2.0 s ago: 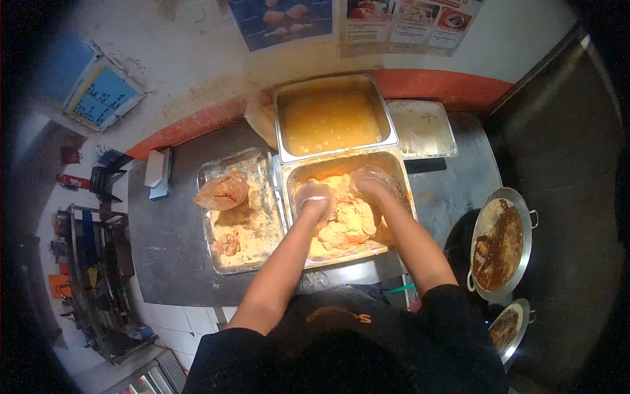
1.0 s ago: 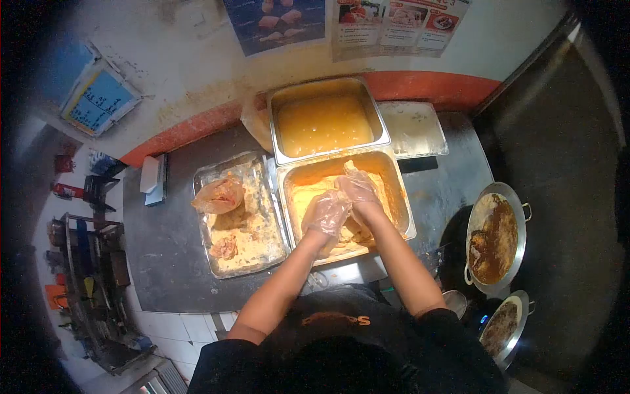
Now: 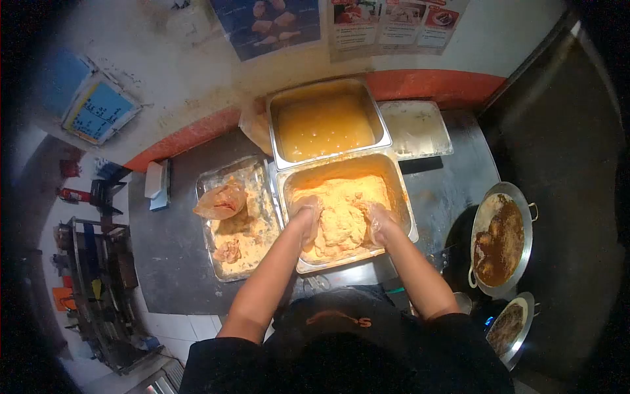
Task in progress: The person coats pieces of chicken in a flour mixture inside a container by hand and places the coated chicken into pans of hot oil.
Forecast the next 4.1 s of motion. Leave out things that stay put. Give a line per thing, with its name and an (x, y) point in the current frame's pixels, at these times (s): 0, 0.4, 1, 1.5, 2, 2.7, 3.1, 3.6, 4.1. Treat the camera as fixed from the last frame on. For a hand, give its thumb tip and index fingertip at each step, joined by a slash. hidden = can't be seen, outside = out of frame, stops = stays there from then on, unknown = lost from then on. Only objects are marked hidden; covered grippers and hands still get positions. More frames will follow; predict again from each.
heap of floured chicken pieces: (342, 227) (335, 210) (335, 210) (340, 222) (333, 207) (330, 206) (340, 219) (333, 208) (334, 217)
left hand: (317, 197)/(324, 202) (315, 207)/(316, 205) (314, 201)/(322, 199) (315, 214)/(320, 215) (310, 218)/(323, 218) (310, 197)/(323, 198) (316, 204)/(333, 205) (306, 207)/(313, 206) (315, 190)/(324, 193)
right hand: (363, 199)/(352, 205) (361, 204)/(355, 197) (341, 184)/(338, 188) (363, 217)/(368, 219) (369, 186)/(365, 191) (345, 198)/(349, 198) (359, 213)/(360, 217) (362, 187)/(368, 190) (347, 196)/(349, 200)

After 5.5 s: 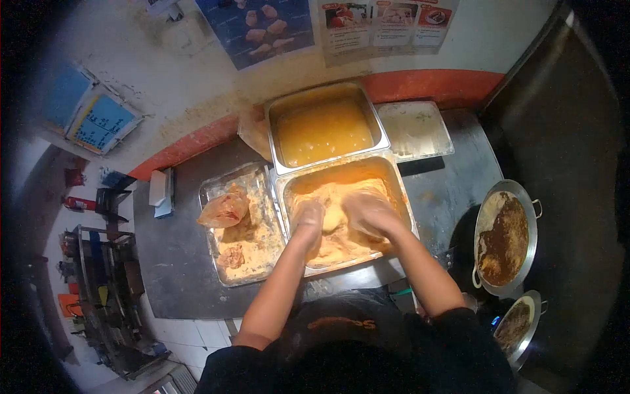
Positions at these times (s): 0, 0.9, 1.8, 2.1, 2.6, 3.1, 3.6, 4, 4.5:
heap of floured chicken pieces: (337, 223) (339, 205) (340, 206) (333, 217) (333, 218) (339, 216) (338, 217) (336, 203) (348, 212)
left hand: (319, 205)/(321, 207) (310, 209)/(311, 208) (308, 217)/(320, 221) (298, 216)/(310, 219) (303, 196)/(316, 194) (306, 217)/(315, 220) (312, 217)/(325, 218) (306, 197)/(314, 195) (309, 213)/(322, 212)
right hand: (348, 202)/(352, 207) (367, 185)/(370, 189) (347, 228)/(348, 226) (352, 208)/(350, 215) (340, 186)/(335, 189) (361, 217)/(365, 219) (359, 204)/(356, 209) (348, 182)/(350, 189) (380, 201)/(380, 208)

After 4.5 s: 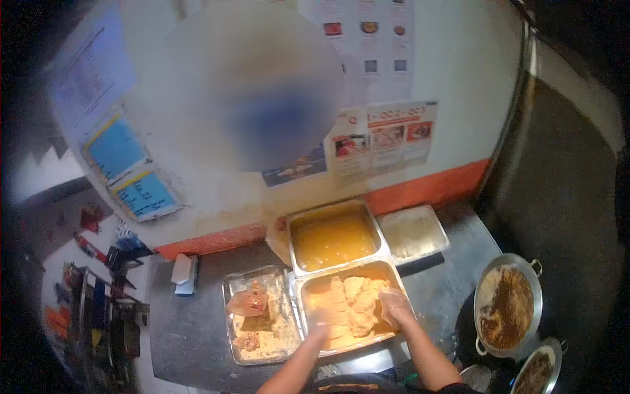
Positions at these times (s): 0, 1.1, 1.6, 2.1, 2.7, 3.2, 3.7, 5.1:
heap of floured chicken pieces: (354, 305) (345, 307) (346, 304) (349, 309) (345, 301) (347, 306) stops
left hand: (321, 306)/(333, 306) (335, 309)/(342, 307) (327, 291)/(323, 291) (330, 310)/(333, 311) (328, 297)/(330, 301) (328, 289)/(331, 294) (327, 294)/(329, 297) (329, 301)/(339, 305)
right hand: (381, 294)/(382, 300) (357, 305)/(354, 309) (357, 278)/(353, 282) (372, 300)/(374, 304) (369, 283)/(369, 288) (368, 291)/(367, 295) (350, 295)/(348, 299) (365, 290)/(357, 291)

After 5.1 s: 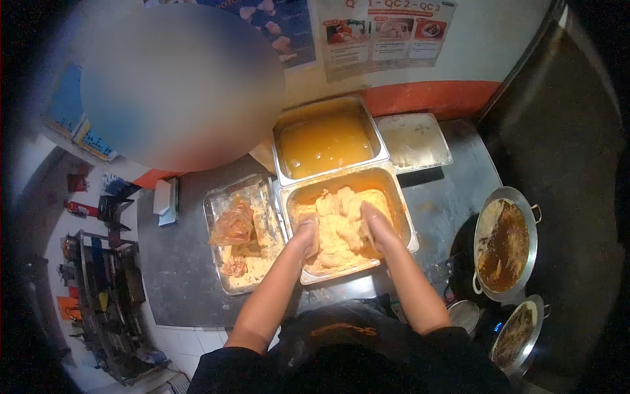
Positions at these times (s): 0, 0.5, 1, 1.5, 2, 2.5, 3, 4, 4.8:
flour-coated chicken piece: hidden hidden hidden hidden hidden hidden (321, 201) (313, 207) (331, 213)
heap of floured chicken pieces: (340, 227) (343, 225) (346, 231) (346, 230) (345, 232) (341, 233) (341, 243) (341, 243) hidden
left hand: (320, 216)/(331, 220) (317, 197)/(324, 199) (331, 216)/(328, 214) (334, 211)/(335, 201) (333, 213)/(326, 206) (328, 205)/(322, 204) (332, 209)/(332, 210) (319, 211)/(318, 205) (338, 210)/(337, 208)
right hand: (362, 204)/(352, 205) (348, 192)/(349, 200) (354, 212)/(360, 205) (346, 206)/(345, 187) (354, 201)/(352, 200) (361, 192)/(360, 191) (354, 196)/(354, 199) (349, 198)/(351, 200) (349, 208)/(352, 207)

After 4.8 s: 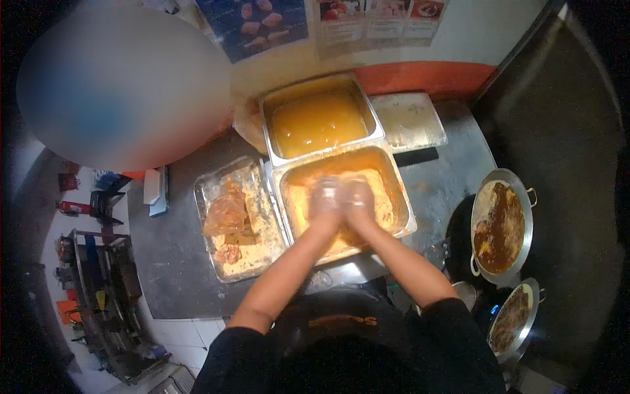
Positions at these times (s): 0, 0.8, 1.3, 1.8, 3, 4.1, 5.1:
flour-coated chicken piece: (356, 195) (375, 205) (499, 289) (521, 336) hidden hidden hidden
flour-coated chicken piece: (326, 193) (321, 202) (310, 196) hidden (517, 321) hidden hidden
left hand: (334, 190)/(333, 188) (333, 209)/(330, 201) (319, 200)/(316, 186) (404, 235)/(399, 225) (513, 326)/(514, 324) (318, 209)/(316, 205) (327, 192)/(320, 185)
right hand: (345, 188)/(348, 187) (372, 202)/(373, 201) (502, 299)/(505, 298) (521, 339)/(522, 339) outside (374, 227)/(364, 206) (357, 187)/(362, 188)

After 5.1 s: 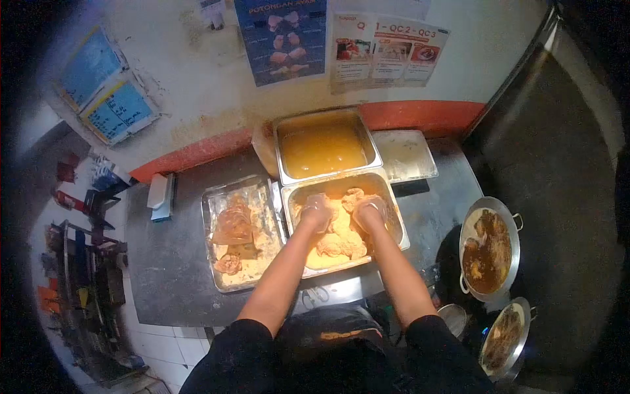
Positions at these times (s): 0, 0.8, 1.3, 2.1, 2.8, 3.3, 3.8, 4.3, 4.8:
flour-coated chicken piece: (354, 200) (354, 205) (360, 212) (504, 355) hidden hidden hidden hidden hidden
flour-coated chicken piece: (318, 203) (331, 203) (335, 210) (434, 252) (512, 284) (527, 327) (513, 311) hidden hidden
left hand: (330, 212)/(323, 205) (331, 204)/(334, 203) (343, 210)/(339, 209) (355, 212)/(352, 207) (514, 286)/(512, 280) (522, 330)/(524, 329) (525, 310)/(524, 310) (530, 274)/(548, 271) (322, 236)/(321, 228)
right hand: (356, 209)/(361, 210) (349, 209)/(353, 206) (349, 209)/(352, 209) (503, 353)/(503, 354) (513, 392)/(517, 390) outside outside (485, 376)/(489, 375) (384, 246)/(380, 232)

